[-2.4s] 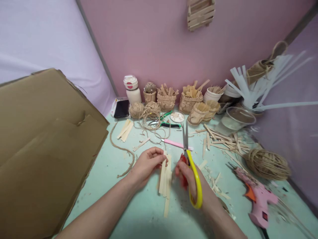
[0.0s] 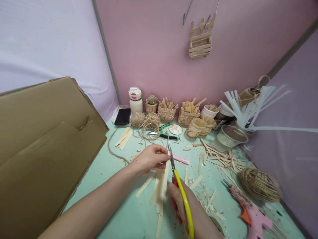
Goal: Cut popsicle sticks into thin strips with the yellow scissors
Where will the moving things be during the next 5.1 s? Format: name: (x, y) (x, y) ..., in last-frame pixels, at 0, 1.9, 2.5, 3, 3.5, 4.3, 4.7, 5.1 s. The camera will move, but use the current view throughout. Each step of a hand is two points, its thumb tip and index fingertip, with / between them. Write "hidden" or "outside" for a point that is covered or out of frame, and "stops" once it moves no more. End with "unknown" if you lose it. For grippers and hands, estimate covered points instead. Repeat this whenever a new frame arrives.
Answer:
yellow and red scissors: (176, 177) (175, 178) (175, 178) (174, 179) (172, 181) (167, 189) (175, 180) (181, 175)
pale popsicle stick: (165, 175) (157, 174) (150, 168) (147, 161) (144, 156) (137, 153) (139, 153) (145, 153)
left hand: (173, 157)/(169, 156) (168, 160)/(166, 157) (166, 157)/(165, 157) (164, 157)/(164, 158) (159, 158)/(159, 155) (149, 165)/(152, 151) (150, 162)/(152, 151) (158, 155)/(158, 148)
right hand: (166, 183)/(170, 195) (168, 184)/(168, 199) (168, 185)/(170, 202) (165, 187)/(171, 205) (164, 191)/(170, 208) (166, 202)/(173, 213) (170, 188)/(175, 201) (174, 181)/(180, 193)

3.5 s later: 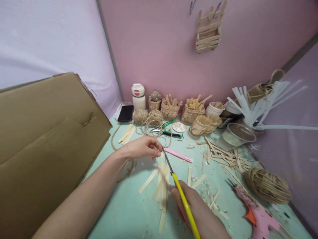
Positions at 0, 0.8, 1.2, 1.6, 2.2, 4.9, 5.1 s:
yellow and red scissors: (175, 178) (170, 185) (178, 177) (185, 172) (220, 170) hidden (180, 174)
pale popsicle stick: (147, 153) (140, 150) (142, 149) (148, 150) (167, 178) (168, 171) (165, 171)
left hand: (162, 155)/(162, 152) (152, 162)/(155, 148) (153, 159)/(155, 148) (161, 152)/(161, 145) (181, 174)/(181, 169) (175, 156)/(172, 155) (173, 156)/(172, 155)
right hand: (167, 188)/(173, 204) (169, 198)/(175, 210) (173, 186)/(178, 198) (177, 178)/(183, 191) (190, 170)/(203, 178) unknown

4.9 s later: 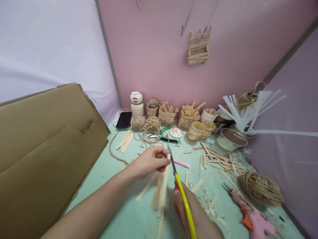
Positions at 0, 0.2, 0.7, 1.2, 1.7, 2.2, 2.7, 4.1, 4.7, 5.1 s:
yellow and red scissors: hidden (178, 180) (176, 181) (181, 178) (182, 176) (180, 176) (195, 175) (190, 175) (190, 175) (199, 174)
pale popsicle stick: (165, 177) (162, 177) (150, 173) (145, 162) (135, 153) (122, 140) hidden hidden hidden hidden
pale popsicle stick: hidden hidden hidden hidden hidden hidden hidden (161, 187) (161, 188) (167, 199)
left hand: (172, 162)/(169, 160) (170, 162)/(169, 160) (164, 161)/(166, 162) (160, 157)/(162, 159) (145, 141)/(145, 138) (124, 129)/(124, 129) (156, 154)/(150, 158) (165, 178)/(161, 181) (162, 174)/(160, 181) (172, 183)/(168, 189)

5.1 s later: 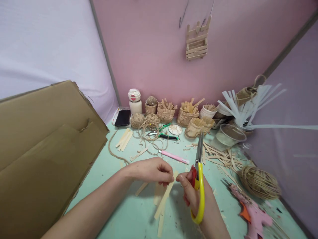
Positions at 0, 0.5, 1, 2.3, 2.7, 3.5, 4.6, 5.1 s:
yellow and red scissors: (198, 170) (201, 169) (205, 168) (176, 176) (176, 175) hidden (176, 175) (176, 175)
pale popsicle stick: (166, 195) (169, 198) (169, 195) (161, 174) (163, 175) (164, 174) (155, 172) (151, 169)
left hand: (171, 180)/(167, 185) (174, 185)/(169, 189) (181, 181)/(179, 182) (173, 155)/(168, 157) (172, 156)/(169, 158) (172, 157)/(169, 158) (170, 155)/(167, 157) (169, 155)/(167, 159)
right hand: (178, 173)/(185, 180) (179, 174)/(190, 179) (182, 170)/(194, 178) (168, 185)/(171, 190) (165, 186)/(171, 192) unknown

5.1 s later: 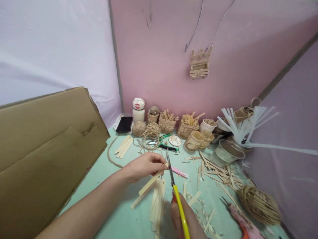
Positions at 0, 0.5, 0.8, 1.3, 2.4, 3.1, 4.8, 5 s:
yellow and red scissors: (175, 189) (175, 190) (174, 191) (173, 192) (169, 196) (166, 202) (178, 186) (186, 185)
pale popsicle stick: (152, 181) (149, 179) (147, 176) (145, 171) (138, 164) (134, 162) (124, 146) hidden
left hand: (170, 166)/(167, 170) (169, 167)/(166, 171) (167, 167)/(165, 171) (164, 166)/(163, 171) (155, 171)/(154, 164) (146, 175)/(149, 162) (125, 134)/(125, 132) (134, 134)/(132, 139)
right hand: (169, 202)/(168, 201) (169, 200)/(169, 206) (169, 200)/(169, 209) (169, 200)/(169, 212) (162, 207)/(168, 217) (164, 217)/(165, 222) (172, 196)/(176, 207) (176, 191)/(178, 204)

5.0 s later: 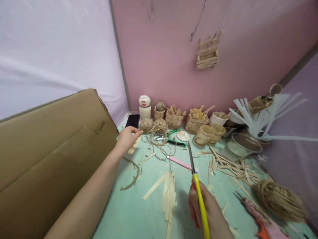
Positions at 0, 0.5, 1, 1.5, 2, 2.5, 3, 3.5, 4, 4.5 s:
yellow and red scissors: (196, 179) (204, 181) (202, 181) (201, 181) (198, 180) (202, 179) (236, 182) (223, 180) (216, 178) (189, 179)
pale popsicle stick: hidden hidden (167, 190) (166, 190) (163, 188) (177, 202) (193, 197) (189, 195) (185, 194) (175, 173)
left hand: (142, 131)/(140, 136) (163, 184)/(170, 169) (165, 186)/(168, 172) (166, 179)/(166, 173) (174, 170)/(176, 167) (186, 181)/(187, 180) (178, 155)/(176, 154) (188, 168)/(189, 169) (195, 175)/(189, 177) (183, 158)/(178, 159)
right hand: (187, 185)/(189, 198) (196, 182)/(195, 194) (193, 182)/(193, 195) (193, 183)/(193, 195) (189, 183)/(190, 193) (182, 185)/(192, 190) (202, 180)/(215, 190) (194, 179)/(207, 189) (191, 179)/(197, 182) (176, 192)/(186, 197)

